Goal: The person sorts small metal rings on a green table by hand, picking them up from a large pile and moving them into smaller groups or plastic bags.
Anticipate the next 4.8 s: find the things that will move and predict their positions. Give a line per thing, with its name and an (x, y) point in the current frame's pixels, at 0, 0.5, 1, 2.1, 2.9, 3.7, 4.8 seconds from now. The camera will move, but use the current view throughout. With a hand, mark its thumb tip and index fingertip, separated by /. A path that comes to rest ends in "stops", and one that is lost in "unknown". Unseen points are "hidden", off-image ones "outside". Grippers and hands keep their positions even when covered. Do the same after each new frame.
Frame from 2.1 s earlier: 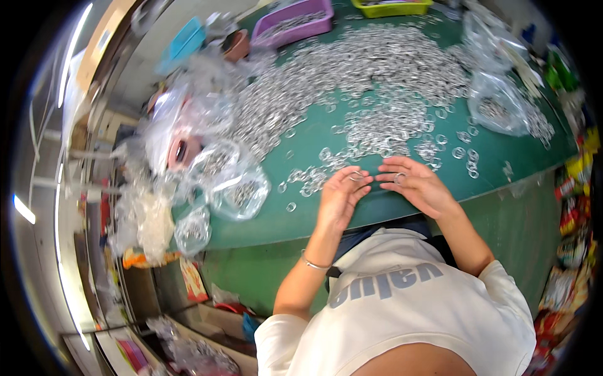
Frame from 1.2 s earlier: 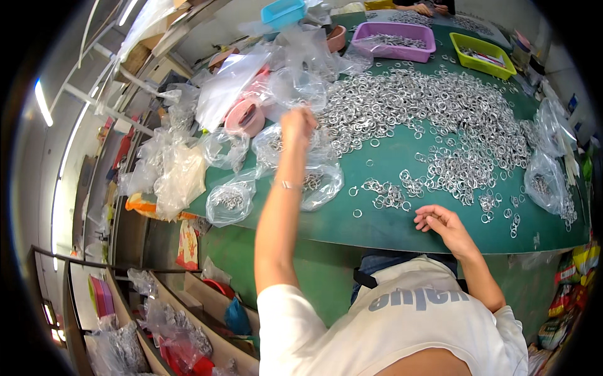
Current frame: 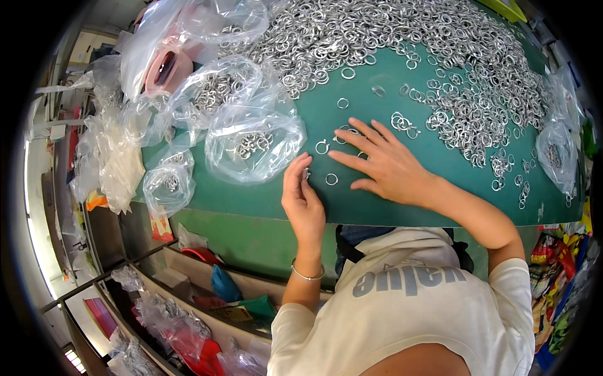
handful of silver rings: hidden hidden hidden (343, 175) (378, 194) (368, 174) (361, 206)
left hand: (304, 177)/(306, 157) (324, 183)/(317, 169) (347, 191)/(339, 177) (338, 172)/(342, 166) (387, 193)/(386, 175) (358, 168)/(367, 153) (365, 180)/(379, 175)
right hand: (359, 181)/(341, 155) (366, 120)/(360, 107) (339, 143)/(337, 132) (421, 181)/(421, 163) (389, 188)/(385, 189) (410, 147)/(398, 146) (396, 158)/(392, 148)

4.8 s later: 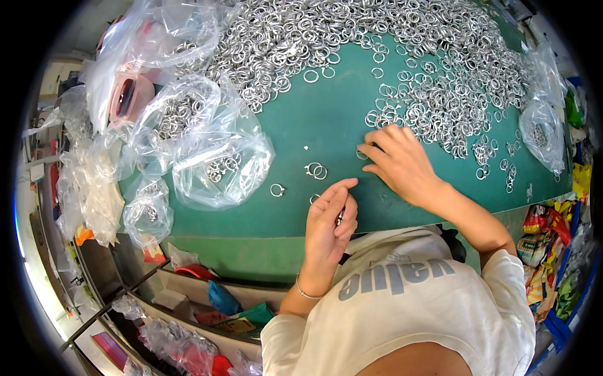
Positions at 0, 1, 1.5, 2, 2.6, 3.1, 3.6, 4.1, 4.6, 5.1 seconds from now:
handful of silver rings: hidden (428, 70) (427, 62) (425, 54) hidden hidden hidden hidden (449, 56) (439, 69)
left hand: (341, 189)/(355, 182) (351, 198)/(356, 175) (349, 195)/(353, 174) (349, 195)/(353, 172) (348, 194)/(352, 172) (349, 193)/(353, 172) (349, 193)/(354, 171) (350, 191)/(354, 170) stops
right hand: (371, 160)/(366, 151) (410, 47)/(410, 55) (388, 54)/(389, 51) (415, 28)/(411, 35) (376, 61)/(375, 64) (400, 46)/(401, 53) (397, 50)/(396, 52) (396, 56)/(400, 51) (445, 29)/(442, 44) (423, 55)/(417, 56)

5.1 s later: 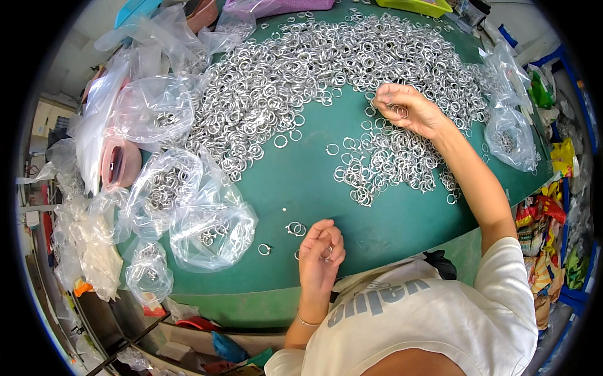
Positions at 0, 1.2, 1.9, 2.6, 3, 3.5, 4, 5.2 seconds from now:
handful of silver rings: (398, 110) hidden hidden hidden hidden hidden (401, 172) (394, 173)
left hand: (330, 237)/(331, 221) (327, 227)/(337, 227) (327, 138)/(324, 140) (337, 167)/(332, 157) (335, 171)/(334, 170) (286, 186)/(284, 180) (325, 181)/(322, 171) (366, 189)/(359, 181)
right hand: (382, 100)/(376, 102) (378, 172)/(382, 163) (350, 157)/(350, 150) (356, 151)/(359, 147) (365, 154)/(362, 147) (374, 167)/(370, 152) (387, 184)/(381, 179) (379, 178)/(377, 175)

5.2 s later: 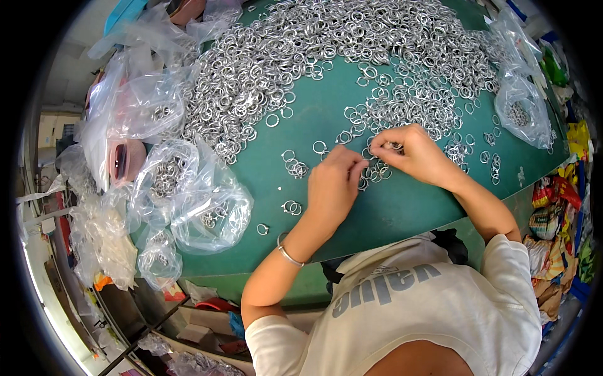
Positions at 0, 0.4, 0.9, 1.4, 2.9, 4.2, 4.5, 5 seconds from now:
handful of silver rings: hidden hidden hidden hidden hidden (308, 182) (312, 186) (317, 197)
handful of silver rings: (393, 147) (388, 154) (370, 170) (382, 206) hidden hidden hidden (415, 153)
left hand: (364, 164)/(356, 156) (329, 178)/(331, 172) (330, 178)/(337, 173) (329, 180)/(342, 180) (307, 167)/(306, 157) (286, 156)/(318, 140) (290, 159)/(325, 144) (317, 186)/(317, 158)
right hand: (377, 152)/(374, 149) (369, 159)/(363, 153) (351, 180)/(352, 187) (350, 188)/(353, 207) (343, 163)/(351, 149) (347, 159)/(353, 147) (358, 136)/(358, 141) (411, 119)/(414, 140)

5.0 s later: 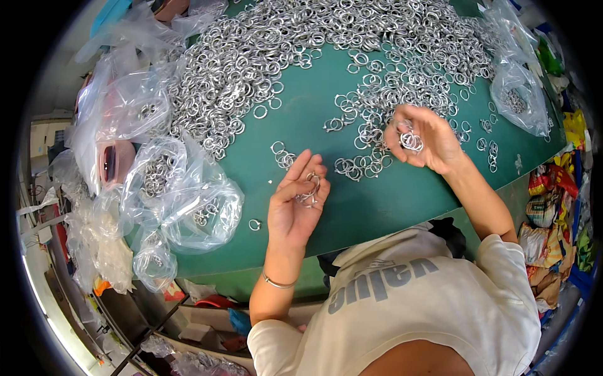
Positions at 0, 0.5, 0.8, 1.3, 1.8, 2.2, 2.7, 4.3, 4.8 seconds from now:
handful of silver rings: (309, 190) hidden hidden hidden hidden hidden hidden (329, 180) (355, 203)
handful of silver rings: (410, 141) (420, 155) (424, 162) (437, 165) (428, 168) (422, 171) (414, 174) hidden (406, 196)
left hand: (308, 178)/(308, 149) (350, 173)/(343, 159) (330, 169)/(323, 157) (371, 184)/(367, 173) (368, 185)/(363, 179) (365, 188)/(355, 181) (363, 166)/(360, 154) (353, 163)/(352, 163) (384, 187)/(381, 183)
right hand: (405, 106)/(409, 127) (392, 166)/(390, 154) (400, 165)/(397, 152) (434, 138)/(433, 154) (390, 180)/(382, 170) (387, 181)/(384, 173) (390, 170)/(390, 163) (385, 177)/(385, 164) (400, 164)/(382, 183)

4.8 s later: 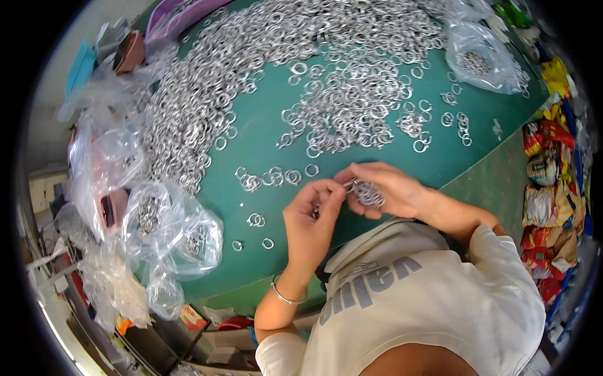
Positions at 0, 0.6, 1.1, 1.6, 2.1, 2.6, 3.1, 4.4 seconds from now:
handful of silver rings: (316, 211) hidden hidden hidden hidden hidden hidden (332, 177)
handful of silver rings: (367, 193) hidden hidden hidden hidden hidden (420, 120) (396, 142)
left hand: (341, 189)/(339, 186) (375, 147)/(367, 130) (324, 137)/(321, 130) (354, 133)/(347, 114) (299, 105)/(294, 103) (336, 138)/(328, 124) (353, 171)/(345, 157) (359, 162)/(356, 156)
right hand: (353, 163)/(341, 185) (428, 149)/(428, 141) (437, 141)/(437, 142) (426, 129)/(426, 120) (427, 114)/(427, 102) (425, 116)/(424, 104) (400, 128)/(395, 119) (371, 145)/(367, 149)

